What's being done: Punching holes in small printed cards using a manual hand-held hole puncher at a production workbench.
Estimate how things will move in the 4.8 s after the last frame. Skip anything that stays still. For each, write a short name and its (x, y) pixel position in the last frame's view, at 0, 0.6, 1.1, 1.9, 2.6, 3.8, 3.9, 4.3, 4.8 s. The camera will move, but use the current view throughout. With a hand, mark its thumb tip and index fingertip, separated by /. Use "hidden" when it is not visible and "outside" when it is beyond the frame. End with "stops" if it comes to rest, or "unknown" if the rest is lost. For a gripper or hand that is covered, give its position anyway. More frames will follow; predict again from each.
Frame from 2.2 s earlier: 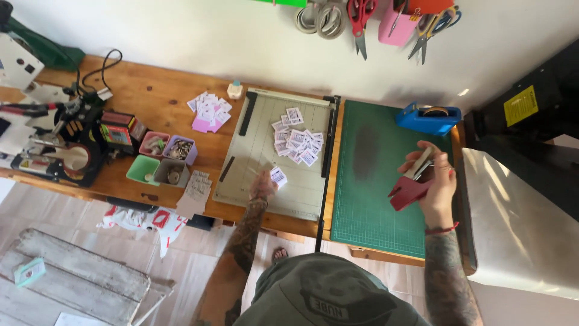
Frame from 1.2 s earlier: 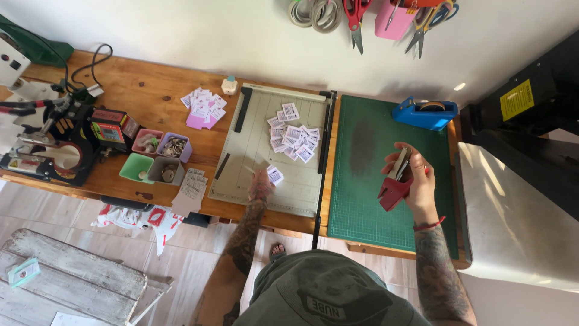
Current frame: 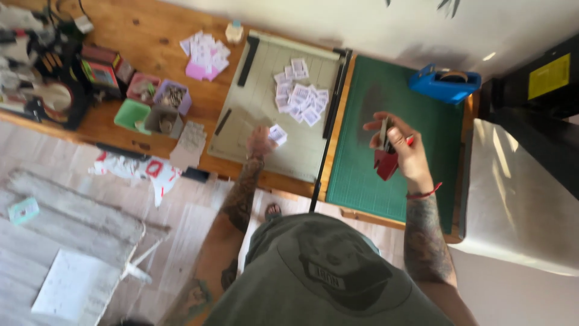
red hand-held hole puncher: (386, 158) (376, 164) (366, 156) (489, 71) (423, 39) (419, 42) (416, 42) (404, 47) (435, 65)
small printed calendar card: (278, 135) (297, 115) (357, 91) (365, 93) (371, 95) (369, 94) (367, 92) (354, 87) (334, 95)
left hand: (275, 142)/(268, 133) (290, 116)/(287, 108) (347, 105)/(353, 70) (350, 100)/(363, 86) (361, 96)/(375, 84) (361, 94)/(374, 83) (358, 94)/(370, 82) (348, 90)/(357, 79) (331, 91)/(330, 90)
right hand: (389, 128)/(376, 116) (365, 135)/(356, 125) (383, 121)/(352, 101) outside outside outside outside outside/(449, 8) (548, 17)/(462, 2)

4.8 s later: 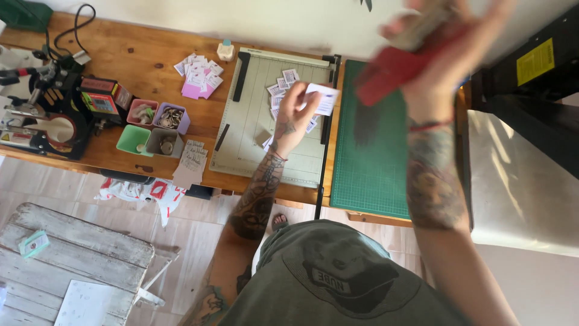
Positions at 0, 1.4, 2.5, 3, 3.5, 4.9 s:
red hand-held hole puncher: (407, 62) (359, 162) (348, 168) (356, 168) (427, 61) (375, 59)
small printed calendar card: hidden (274, 144) (326, 111) (332, 106) (355, 115) (349, 114)
left hand: (317, 96)/(316, 95) (273, 149)/(265, 144) (316, 124)/(318, 109) (319, 120)/(331, 103) (343, 123)/(356, 113) (342, 118)/(352, 109)
right hand: (500, 9)/(424, 2) (360, 131)/(352, 127) (353, 141)/(328, 122) (352, 149)/(330, 129) (529, 3)/outside outside/(369, 6)

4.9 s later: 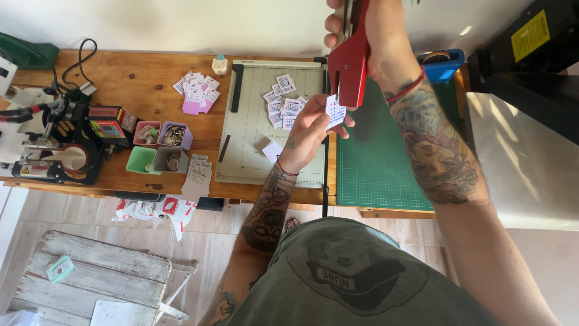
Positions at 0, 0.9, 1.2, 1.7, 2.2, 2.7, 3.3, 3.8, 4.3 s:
red hand-held hole puncher: (350, 56) (345, 55) (342, 55) (333, 59) (387, 56) (402, 120) (373, 137) (335, 133) (353, 133)
small printed calendar card: (335, 111) (333, 108) (328, 104) (311, 96) (286, 88) hidden hidden hidden hidden
small printed calendar card: hidden hidden hidden hidden hidden (279, 151) (277, 150) (302, 121) (315, 136)
left hand: (328, 116)/(337, 107) (324, 110)/(337, 103) (326, 108)/(333, 100) (315, 103)/(314, 92) (285, 90)/(286, 85) (280, 158)/(273, 144) (278, 159)/(269, 148) (293, 120)/(301, 122) (299, 136)/(315, 137)
right hand: outside/(337, 7) outside/(331, 12) outside/(327, 10) (351, 1)/(352, 22) outside/(407, 7) (436, 73)/(410, 70) (388, 93)/(369, 94) (323, 139)/(312, 124) (337, 140)/(320, 133)

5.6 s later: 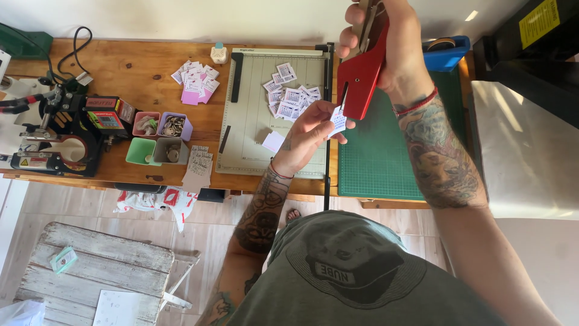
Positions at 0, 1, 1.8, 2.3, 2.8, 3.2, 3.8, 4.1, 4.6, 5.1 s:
red hand-held hole puncher: (362, 71) (361, 68) (373, 61) (419, 92) (394, 109) (362, 120) (356, 75) (352, 75) (348, 70) (346, 68)
small printed calendar card: (337, 120) (336, 117) (313, 101) hidden hidden hidden hidden hidden hidden hidden
small printed calendar card: (273, 141) (273, 141) (273, 141) (273, 141) (267, 128) (267, 82) (337, 108) (337, 108) (348, 106) (350, 106)
left hand: (332, 123)/(337, 116) (330, 120)/(334, 111) (308, 101)/(308, 93) (276, 122)/(261, 115) (277, 140)/(271, 135) (287, 121)/(298, 107) (324, 131)/(332, 119) (321, 125)/(333, 122) (324, 121)/(336, 118) (324, 121)/(336, 117)
right hand: outside/(361, 14) outside/(363, 12) outside/(386, 1) (486, 35)/(443, 23) (429, 62)/(400, 60) (367, 87)/(349, 76) (370, 1)/(347, 21) outside/(354, 22) outside/(330, 12) outside/(327, 15)

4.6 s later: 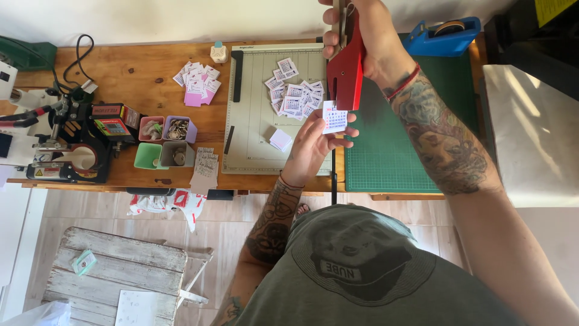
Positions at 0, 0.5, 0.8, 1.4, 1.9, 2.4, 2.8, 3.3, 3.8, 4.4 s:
red hand-held hole puncher: (346, 65) (344, 63) (343, 64) (333, 82) (389, 59) (427, 121) (437, 141) (415, 137) (357, 162) (355, 165)
small printed calendar card: (335, 118) (336, 119) (332, 116) (294, 116) (276, 106) (261, 65) hidden hidden hidden hidden
small printed calendar card: (280, 139) (280, 139) (280, 139) (280, 139) (280, 139) (280, 139) (280, 139) (271, 128) (291, 72) (292, 91)
left hand: (323, 119)/(336, 115) (323, 119)/(336, 114) (321, 119)/(333, 115) (314, 123)/(316, 116) (307, 110)/(306, 112) (282, 76)/(283, 76) (293, 150)/(279, 128) (284, 140)/(273, 127) (308, 127)/(318, 107) (321, 127)/(320, 89)
right hand: outside/(324, 5) outside/(320, 8) outside/(325, 7) (350, 2)/(351, 39) outside/(405, 3) (486, 72)/(447, 70) (487, 98)/(454, 96) (446, 94)/(420, 95) (349, 135)/(326, 118) (364, 131)/(331, 114)

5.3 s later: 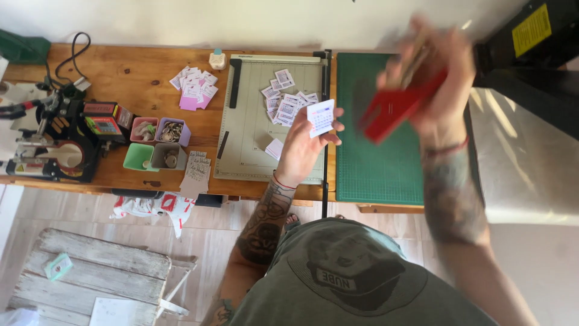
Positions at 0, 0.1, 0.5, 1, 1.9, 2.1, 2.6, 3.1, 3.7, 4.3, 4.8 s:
red hand-held hole puncher: (398, 101) (399, 76) (359, 81) (356, 82) (357, 75) (354, 79) (344, 75) (447, 94) (409, 152) (395, 152) (379, 147)
small printed calendar card: (320, 118) (351, 129) (365, 155) (378, 141) (376, 104) (357, 103) (315, 101) (272, 89) hidden hidden hidden
small printed calendar card: (275, 149) (275, 149) (275, 149) (275, 149) (275, 149) (275, 149) (275, 149) (275, 149) (275, 149) (278, 147) (305, 109)
left hand: (311, 124)/(325, 109) (323, 130)/(336, 118) (327, 134)/(337, 127) (326, 131)/(338, 124) (323, 126)/(330, 116) (320, 123)/(324, 112) (310, 111)/(308, 103) (280, 93)/(278, 95) (284, 159)/(272, 147) (277, 160)/(267, 145) (292, 131)/(301, 130)
right hand: (444, 39)/(407, 34) (462, 6)/(423, 11) outside/(344, 13) outside/(345, 17) outside/(350, 9) outside/(371, 28) (387, 5)/(348, 29) (523, 50)/(500, 31) (440, 119)/(424, 113) (411, 122)/(400, 113) (366, 151)/(355, 132)

